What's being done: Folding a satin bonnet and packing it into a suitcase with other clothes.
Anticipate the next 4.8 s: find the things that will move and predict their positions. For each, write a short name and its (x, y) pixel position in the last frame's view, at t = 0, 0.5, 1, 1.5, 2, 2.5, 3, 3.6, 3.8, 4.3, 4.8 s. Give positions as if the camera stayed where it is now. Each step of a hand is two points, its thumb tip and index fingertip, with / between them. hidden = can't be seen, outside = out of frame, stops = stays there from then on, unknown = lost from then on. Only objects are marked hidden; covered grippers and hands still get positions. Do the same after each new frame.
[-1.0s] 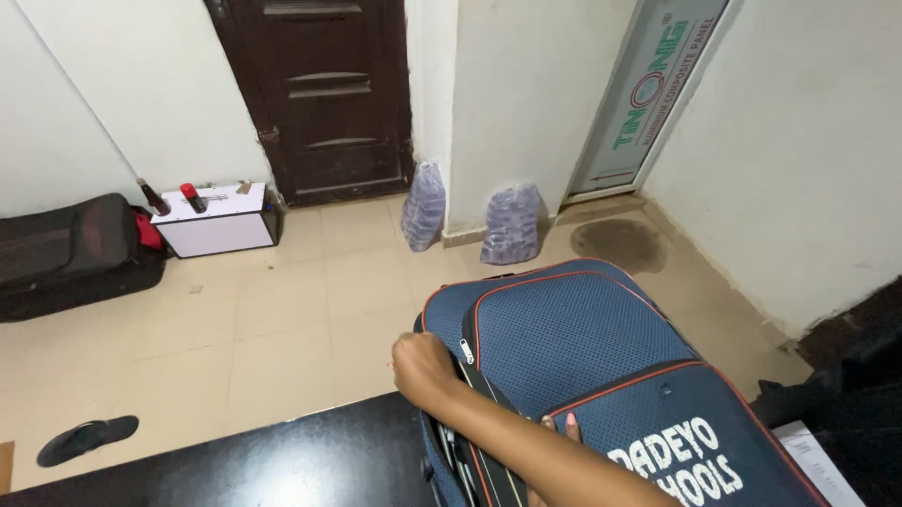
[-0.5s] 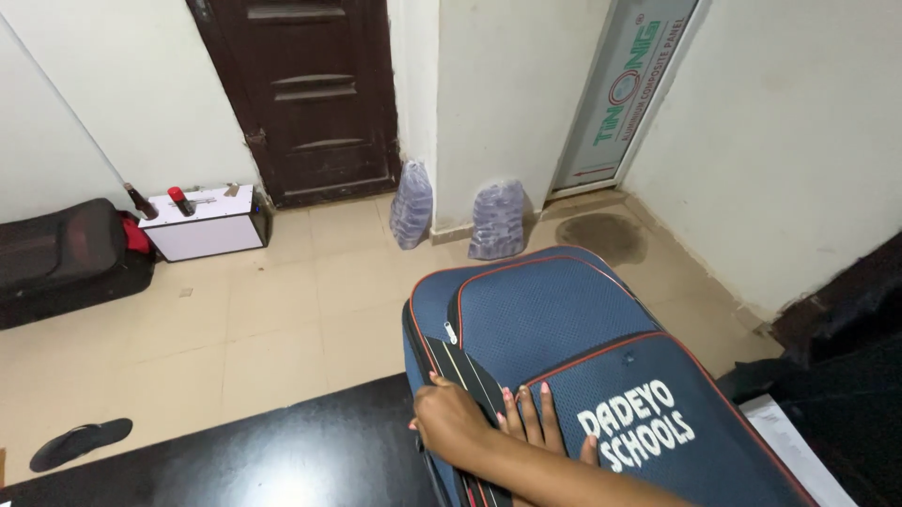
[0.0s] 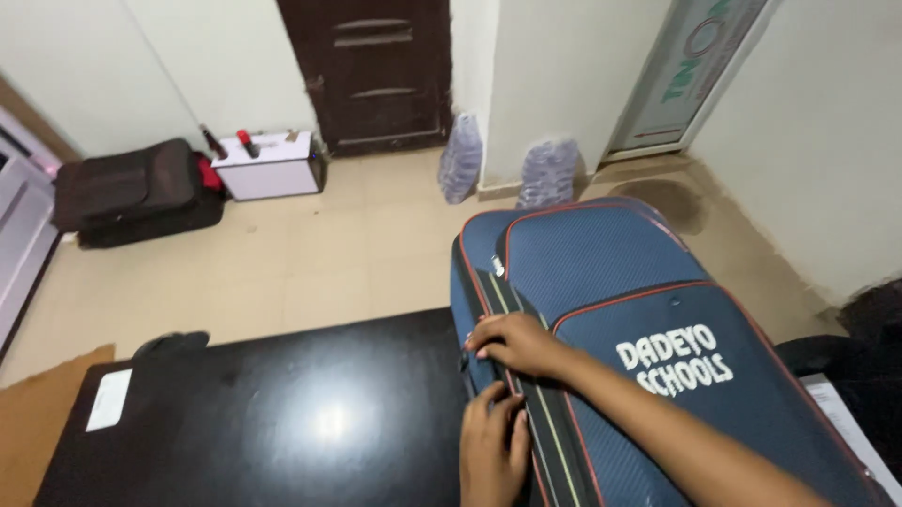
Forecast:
blue suitcase with orange trim: (627, 359) (640, 381) (646, 396) (647, 396) (645, 395) (643, 392) (642, 387) (643, 382) (648, 384) (649, 392) (649, 392)
left hand: (528, 418)/(518, 395) (531, 462)/(499, 414) (525, 487)/(517, 446) (504, 452)/(499, 447) (503, 405)/(490, 401) (501, 406)/(484, 357) (491, 393)/(495, 383) (507, 399)/(495, 367) (512, 409)/(489, 362) (504, 403)/(489, 370) (503, 398)/(488, 371)
right hand: (483, 354)/(472, 346) (476, 363)/(468, 357) (483, 367)/(474, 362) (492, 385)/(483, 378) (505, 393)/(496, 384) (515, 389)/(506, 361) (531, 357)/(532, 331) (524, 360)/(522, 342) (523, 367)/(517, 347) (530, 382)/(503, 360) (534, 384)/(509, 367)

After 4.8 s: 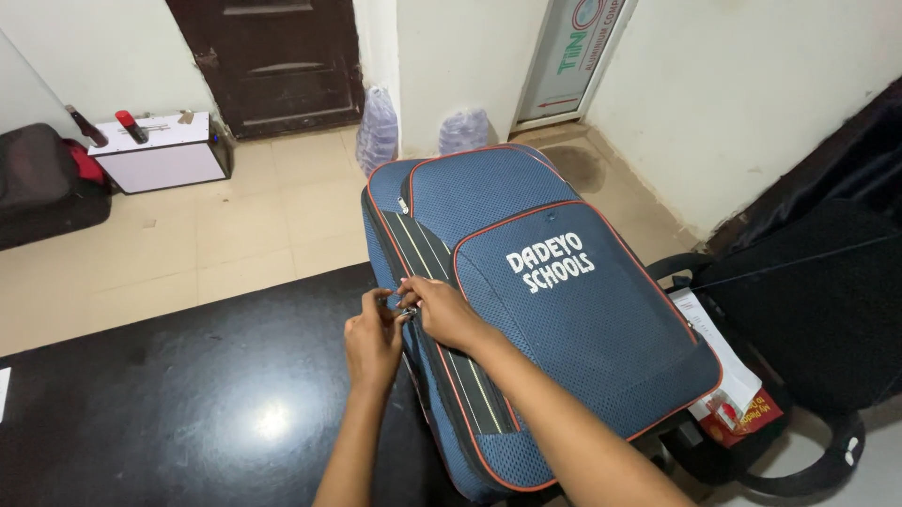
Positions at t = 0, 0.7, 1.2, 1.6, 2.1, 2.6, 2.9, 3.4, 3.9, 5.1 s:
left hand: (401, 316)/(385, 293) (391, 308)/(388, 306) (549, 277)/(505, 242) (544, 261)/(510, 230) (553, 249)/(523, 221) (554, 240)/(527, 212) (547, 238)/(524, 214) (530, 243)/(510, 219) (574, 228)/(536, 201) (561, 239)/(533, 213)
right hand: (425, 297)/(403, 287) (487, 260)/(484, 243) (556, 257)/(563, 223) (563, 256)/(569, 222) (570, 258)/(568, 231) (572, 257)/(570, 221) (567, 261)/(564, 224) (558, 260)/(547, 226) (559, 233)/(553, 199) (568, 232)/(560, 197)

